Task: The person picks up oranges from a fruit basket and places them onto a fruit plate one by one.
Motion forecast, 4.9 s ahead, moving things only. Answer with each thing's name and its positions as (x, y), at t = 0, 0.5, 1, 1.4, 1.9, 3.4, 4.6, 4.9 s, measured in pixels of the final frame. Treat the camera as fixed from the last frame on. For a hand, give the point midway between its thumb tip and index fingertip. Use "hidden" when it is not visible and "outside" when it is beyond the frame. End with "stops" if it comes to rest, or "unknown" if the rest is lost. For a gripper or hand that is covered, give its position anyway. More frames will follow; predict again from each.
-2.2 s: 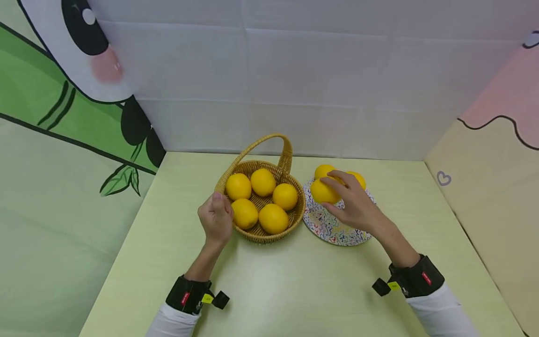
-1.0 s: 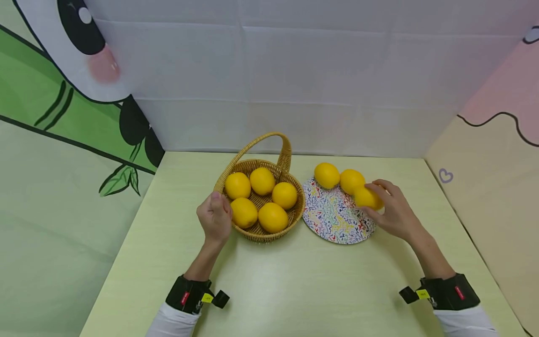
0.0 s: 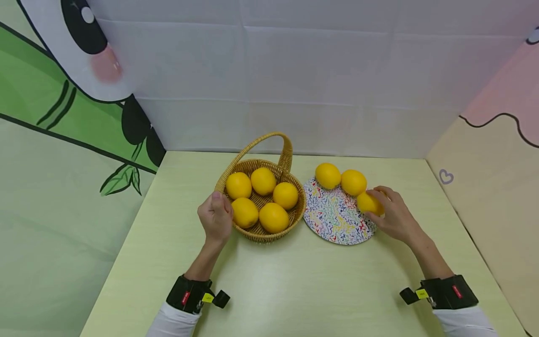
yellow orange: (371, 203) (372, 203) (372, 204) (366, 215) stops

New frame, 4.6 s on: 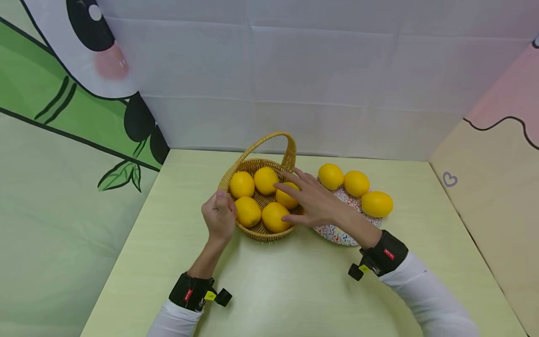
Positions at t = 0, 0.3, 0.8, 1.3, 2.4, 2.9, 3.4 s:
yellow orange: (288, 195) (288, 195) (288, 195) (281, 207) (280, 206) (283, 197) (282, 194)
left hand: (220, 200) (219, 200) (212, 204) (204, 209) (204, 209) (211, 205) (210, 205)
right hand: (272, 202) (269, 201) (271, 204) (267, 212) (266, 211) (271, 202) (272, 198)

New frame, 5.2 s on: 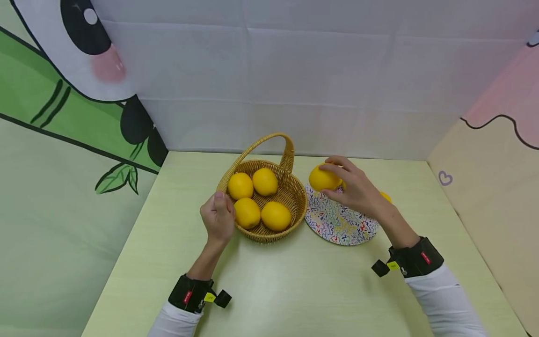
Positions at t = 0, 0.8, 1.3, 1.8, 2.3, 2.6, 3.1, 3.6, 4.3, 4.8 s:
yellow orange: (325, 179) (323, 185) (320, 188) (319, 191) stops
right hand: (315, 182) (310, 186) (306, 191) (305, 194) (303, 193) (301, 192) (302, 188) (304, 184) (309, 190) (298, 194)

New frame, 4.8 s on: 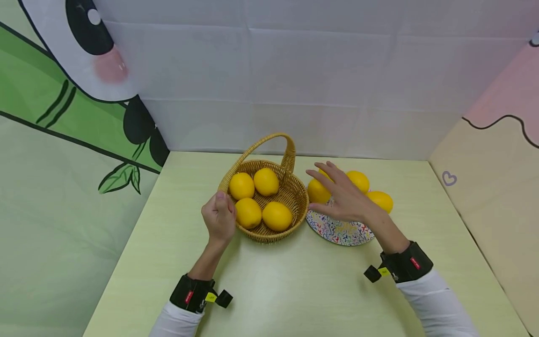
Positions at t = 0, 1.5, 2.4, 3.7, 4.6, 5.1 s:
yellow orange: (277, 216) (277, 216) (275, 216) (275, 208) (280, 198) (297, 196)
right hand: (301, 189) (258, 212) (259, 217) (261, 208) (266, 199) (282, 198)

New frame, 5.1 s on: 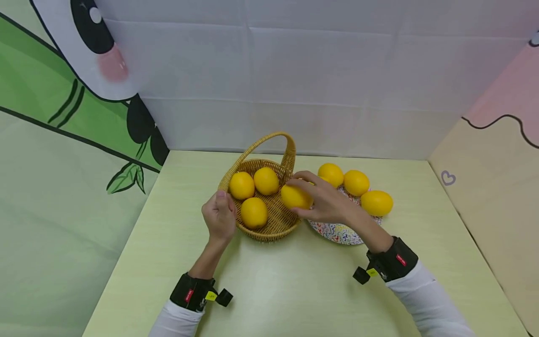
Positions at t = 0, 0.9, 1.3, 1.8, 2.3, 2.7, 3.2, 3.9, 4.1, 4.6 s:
yellow orange: (297, 196) (331, 188) (343, 189) (348, 188) (348, 186) (346, 187) stops
right hand: (282, 197) (317, 191) (328, 191) (333, 191) (334, 191) (332, 193) stops

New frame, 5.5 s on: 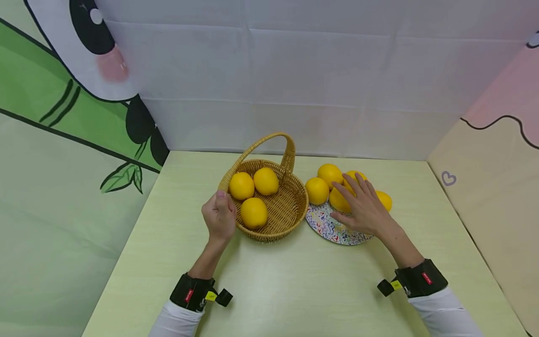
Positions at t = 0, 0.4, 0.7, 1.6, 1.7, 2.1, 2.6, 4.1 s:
left hand: (219, 201) (220, 201) (220, 201) (220, 201) (220, 202) (214, 205) (214, 205) (207, 209)
right hand: (325, 199) (326, 198) (326, 196) (288, 193) (281, 194) (257, 206) (243, 212) (230, 227)

